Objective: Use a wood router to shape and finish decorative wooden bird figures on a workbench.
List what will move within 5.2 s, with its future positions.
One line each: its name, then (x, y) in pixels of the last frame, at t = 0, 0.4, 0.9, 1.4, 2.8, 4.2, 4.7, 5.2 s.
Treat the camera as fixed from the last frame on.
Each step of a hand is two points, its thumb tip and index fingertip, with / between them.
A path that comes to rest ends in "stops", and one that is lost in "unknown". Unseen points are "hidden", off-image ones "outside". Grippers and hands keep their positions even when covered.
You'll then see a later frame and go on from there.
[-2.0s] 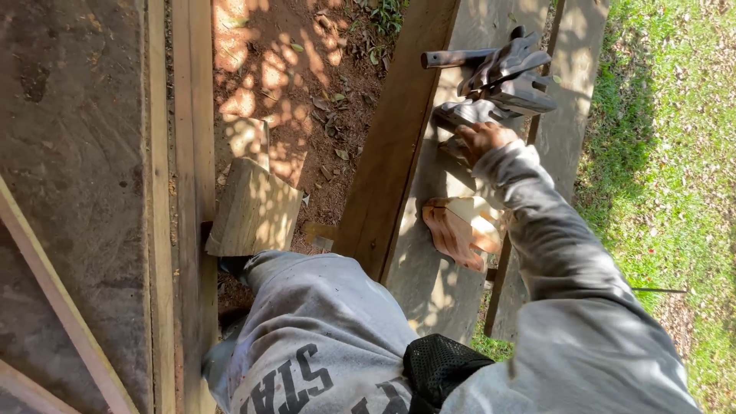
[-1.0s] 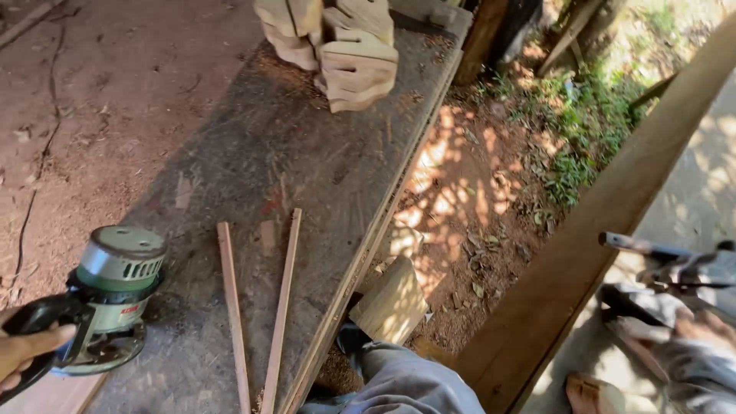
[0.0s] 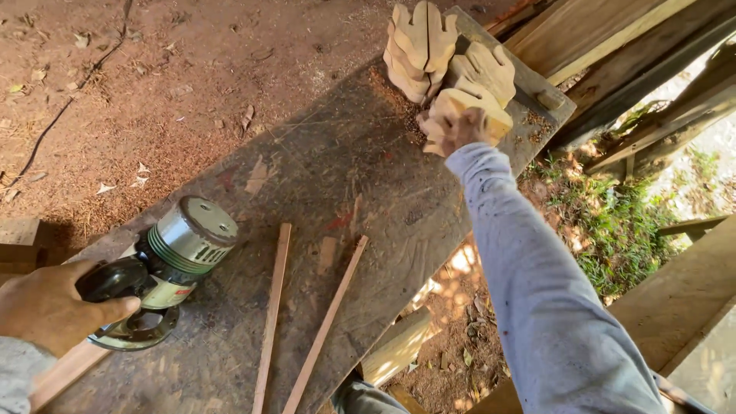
green and silver wood router: (170, 270) (193, 259) (186, 260) (200, 226) (265, 279) (231, 274) stops
light wooden bird figure: (469, 110) (339, 214) (305, 329) (319, 316) (308, 328) (303, 335) (307, 340) (307, 341)
left hand: (131, 308)/(113, 284) (164, 293)/(142, 269) (156, 284)/(129, 256) (149, 247)/(147, 222) (266, 361)/(248, 354) (222, 364)/(219, 353) (221, 358)/(218, 349) (222, 360)/(221, 347)
right hand: (449, 121)/(455, 119) (322, 222)/(329, 223) (295, 333)/(307, 321) (301, 335)/(310, 289) (313, 306)/(312, 280) (312, 306)/(310, 292) stops

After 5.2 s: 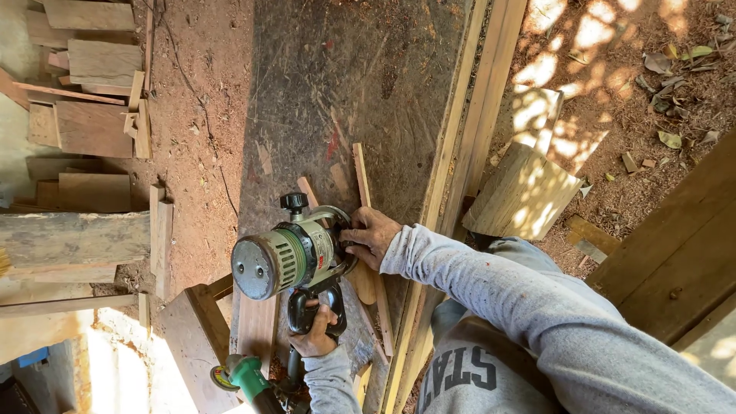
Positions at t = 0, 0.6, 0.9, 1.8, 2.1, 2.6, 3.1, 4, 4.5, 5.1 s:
green and silver wood router: (290, 255) (291, 258) (294, 262) (297, 278) (300, 283) (304, 290) (312, 295) (316, 311) (318, 316) (320, 320)
light wooden bird figure: (362, 276) (361, 277) (361, 278) (361, 278) (360, 276) (351, 238) (344, 235) stops
left hand: (322, 309)/(316, 303) (323, 313)/(320, 306) (327, 318)/(322, 311) (342, 328)/(333, 322) (346, 332)/(335, 325) (350, 340)/(332, 327) (358, 345)/(346, 342) (367, 359)/(354, 352) stops
right hand: (353, 247)/(342, 237) (355, 251)/(344, 242) (355, 255)/(346, 246) (354, 262)/(344, 253) (355, 263)/(348, 256) (344, 250)/(330, 229) (342, 256)/(336, 235) (354, 266)/(323, 223) stops

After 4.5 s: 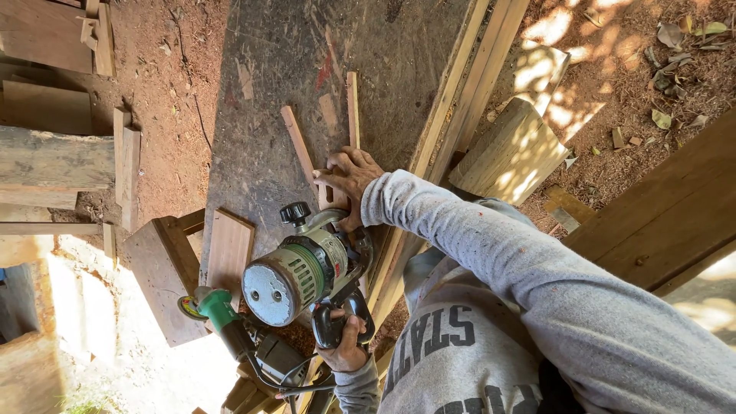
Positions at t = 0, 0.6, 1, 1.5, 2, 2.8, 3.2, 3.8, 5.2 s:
green and silver wood router: (304, 273) (306, 277) (284, 249) (263, 252) (274, 254) (267, 247) (255, 261) (282, 155) (288, 141)
light wooden bird figure: (333, 195) (333, 196) (335, 187) (357, 217) (318, 196) (342, 186) (326, 195) (343, 203) (347, 199)
left hand: (352, 321)/(340, 313) (353, 323)/(340, 314) (319, 315)/(301, 301) (296, 310)/(282, 303) (310, 307)/(298, 302) (307, 302)/(295, 296) (291, 310)/(281, 303) (318, 224)/(309, 223) (315, 212)/(313, 204)
right hand: (347, 226)/(316, 176) (345, 228)/(314, 176) (341, 199)/(321, 164) (375, 189)/(352, 174) (334, 181)/(316, 180) (345, 193)/(328, 152) (348, 247)/(338, 213) (345, 173)/(342, 126) (352, 148)/(358, 138)

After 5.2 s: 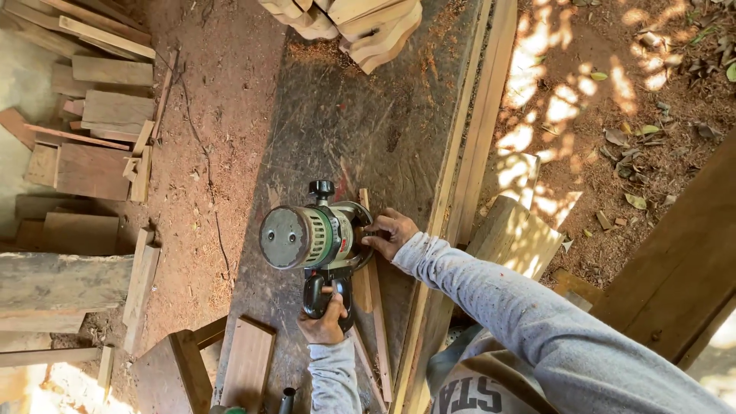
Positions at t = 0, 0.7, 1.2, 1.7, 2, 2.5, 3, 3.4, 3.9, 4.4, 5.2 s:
green and silver wood router: (313, 237) (316, 235) (315, 233) (317, 232) (318, 234) (313, 240) (310, 251) (308, 254) (305, 257) (302, 263) (301, 279)
light wooden bird figure: (363, 285) (364, 287) (363, 289) (363, 288) (363, 290) (365, 290) (365, 287) (366, 287) (366, 282) (367, 274) (364, 258)
left hand: (335, 298)/(332, 291) (329, 296)/(326, 288) (330, 294)/(324, 287) (330, 293)/(324, 287) (332, 295)/(325, 288) (335, 301)/(329, 294) (332, 312)/(328, 302) (326, 316)/(322, 307) (332, 316)/(325, 308) (338, 319)/(330, 312) (342, 337)/(334, 326)
right hand: (367, 240)/(371, 232) (368, 242)/(377, 236) (366, 241)/(373, 233) (368, 242)/(376, 234) (368, 243)/(375, 235) (367, 247)/(372, 236) (370, 253)/(377, 245) (370, 261)/(370, 248) (363, 257)/(365, 245) (362, 258)/(362, 243) (368, 265)/(355, 252)

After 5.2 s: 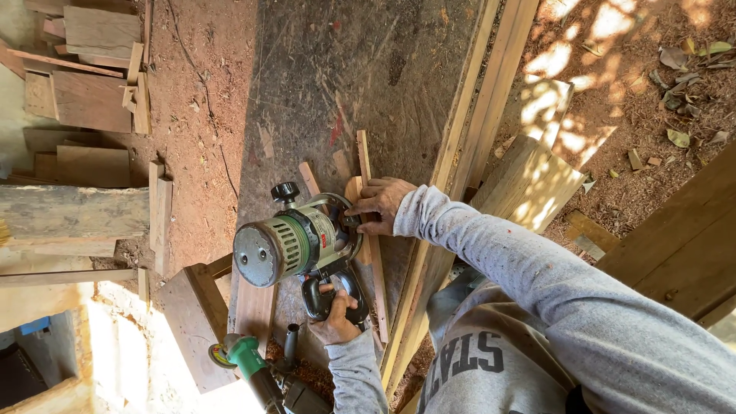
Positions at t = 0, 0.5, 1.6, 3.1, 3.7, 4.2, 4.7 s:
green and silver wood router: (293, 241) (293, 253) (294, 259) (244, 246) (262, 240) (259, 227) (253, 237)
light wooden bird figure: (359, 219) (353, 202) (350, 200) (374, 219) (383, 288) (400, 286) (372, 264)
left hand: (340, 298)/(330, 289) (341, 305)/(330, 298) (341, 306)/(330, 300) (247, 265)/(241, 265) (260, 261)/(251, 251) (262, 247)/(253, 248) (251, 259)/(240, 253)
right hand: (363, 226)/(349, 212) (369, 234)/(348, 222) (369, 237)/(342, 222) (393, 216)/(360, 195) (389, 288)/(388, 261) (423, 307)/(401, 272) (369, 257)/(375, 250)

